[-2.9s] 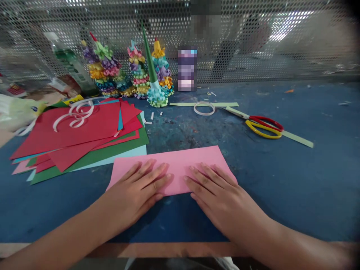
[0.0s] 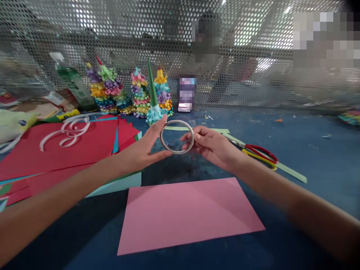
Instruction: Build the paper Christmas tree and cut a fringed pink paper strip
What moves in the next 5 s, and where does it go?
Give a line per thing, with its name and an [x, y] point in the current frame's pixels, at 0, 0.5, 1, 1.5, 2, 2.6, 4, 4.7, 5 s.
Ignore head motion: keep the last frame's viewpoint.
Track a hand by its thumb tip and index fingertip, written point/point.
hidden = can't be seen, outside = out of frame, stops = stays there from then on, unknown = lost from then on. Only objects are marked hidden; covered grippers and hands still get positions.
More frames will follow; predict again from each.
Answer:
roll of white double-sided tape: [177, 137] [176, 170] [173, 183] [165, 174] [174, 160] [176, 158] [200, 160] [211, 161] [207, 168]
left hand: [170, 151]/[170, 120] [169, 171]/[181, 154] [177, 191]/[164, 189] [166, 161]/[175, 161] [165, 159]/[169, 149] [170, 169]/[172, 158] [188, 158]/[182, 162] [196, 164]/[191, 166] [199, 170]/[195, 178]
right hand: [192, 134]/[190, 139] [183, 161]/[181, 169] [183, 182]/[178, 185] [186, 190]/[172, 181] [178, 176]/[180, 184] [181, 176]/[178, 183] [191, 174]/[196, 180] [198, 165]/[204, 173] [200, 174]/[207, 186]

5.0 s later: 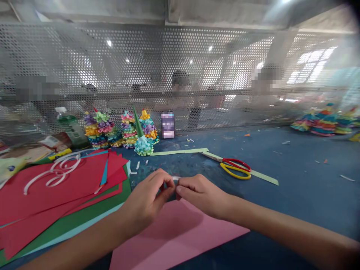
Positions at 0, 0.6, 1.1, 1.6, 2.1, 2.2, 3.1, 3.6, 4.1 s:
roll of white double-sided tape: [179, 181] [197, 154] [191, 164] [190, 166] [181, 172] [183, 173] [186, 172] [185, 173] [205, 179]
left hand: [174, 184]/[173, 193] [152, 164]/[147, 166] [140, 164]/[139, 166] [140, 157]/[139, 156] [177, 180]/[178, 174] [176, 180]/[178, 176] [175, 183]/[180, 179] [175, 184]/[176, 182] [177, 184]/[177, 183]
right hand: [179, 189]/[185, 200] [197, 151]/[196, 161] [189, 166]/[189, 174] [189, 174]/[182, 174] [181, 185]/[183, 194] [181, 186]/[184, 194] [182, 185]/[186, 192] [183, 183]/[186, 192] [192, 183]/[195, 189]

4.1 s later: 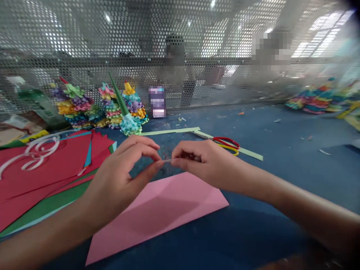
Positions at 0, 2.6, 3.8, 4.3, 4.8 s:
roll of white double-sided tape: [188, 157] [152, 200] [144, 199] [143, 201] [149, 200]
left hand: [157, 164]/[157, 164] [101, 194]/[103, 198] unknown
right hand: [174, 162]/[176, 168] [133, 195]/[135, 196] [129, 192]/[132, 197] [128, 192]/[132, 197] [129, 193]/[136, 199]

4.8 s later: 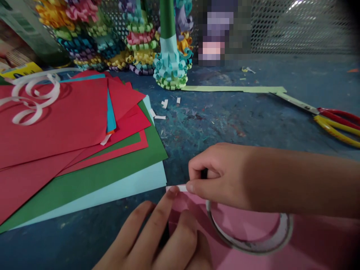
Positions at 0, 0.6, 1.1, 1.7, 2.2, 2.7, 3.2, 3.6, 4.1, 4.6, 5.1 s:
folded pink paper sheet: [262, 232] [262, 232] [262, 232] [262, 232] [262, 232] [262, 232] [262, 232] [262, 232] [262, 232] [281, 224] [290, 223]
roll of white double-sided tape: [249, 218] [277, 207] [290, 215] [287, 215] [303, 214] outside outside outside outside outside outside
left hand: [188, 248]/[197, 235] [181, 245]/[192, 236] [184, 243]/[193, 237] [200, 263]/[194, 232] [201, 265]/[222, 221] [183, 252]/[216, 220] [186, 250]/[224, 222] [188, 251]/[220, 219] [185, 248]/[225, 224] outside/[255, 236] outside
right hand: [191, 187]/[204, 198] [216, 180]/[232, 191] [221, 181]/[239, 189] [220, 180]/[239, 188] [231, 193]/[264, 190] [309, 178]/[309, 184] [297, 182]/[335, 181] [295, 181]/[336, 181] [305, 180]/[354, 180] [310, 183]/[307, 186] [321, 183]/[325, 192]

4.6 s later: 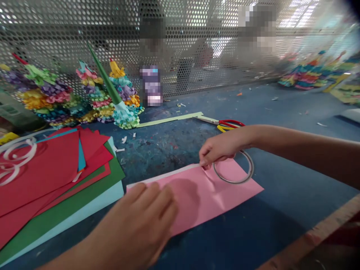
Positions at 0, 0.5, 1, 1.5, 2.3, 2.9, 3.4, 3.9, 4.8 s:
roll of white double-sided tape: [232, 165] [233, 166] [230, 163] [232, 171] [233, 173] [236, 169] [259, 160] stops
left hand: [173, 220]/[176, 208] [220, 229]/[225, 194] [214, 225]/[219, 198] [168, 215]/[192, 196] unknown
right hand: [203, 168]/[209, 170] [203, 166]/[212, 171] [200, 162]/[210, 166] [201, 165]/[215, 165] [198, 165]/[217, 164] [211, 159]/[226, 161] [230, 154]/[241, 157] unknown

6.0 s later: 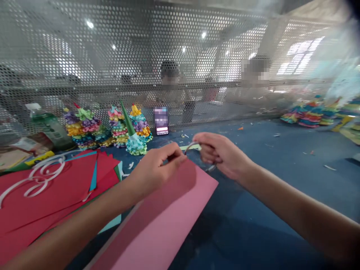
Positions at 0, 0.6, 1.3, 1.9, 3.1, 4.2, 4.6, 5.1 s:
folded pink paper sheet: [157, 221] [173, 223] [170, 210] [170, 210] [170, 210] [170, 210] [170, 210] [172, 225]
roll of white double-sided tape: [207, 159] [192, 158] stops
left hand: [186, 157]/[180, 168] [189, 188]/[194, 185] [175, 162]/[183, 156] [159, 129]/[160, 120] unknown
right hand: [198, 138]/[198, 143] [191, 166]/[183, 162] [191, 169]/[187, 173] [190, 171]/[187, 175] [190, 170]/[186, 174] [188, 172]/[184, 173] [187, 177]/[183, 173] [190, 178]/[187, 178]

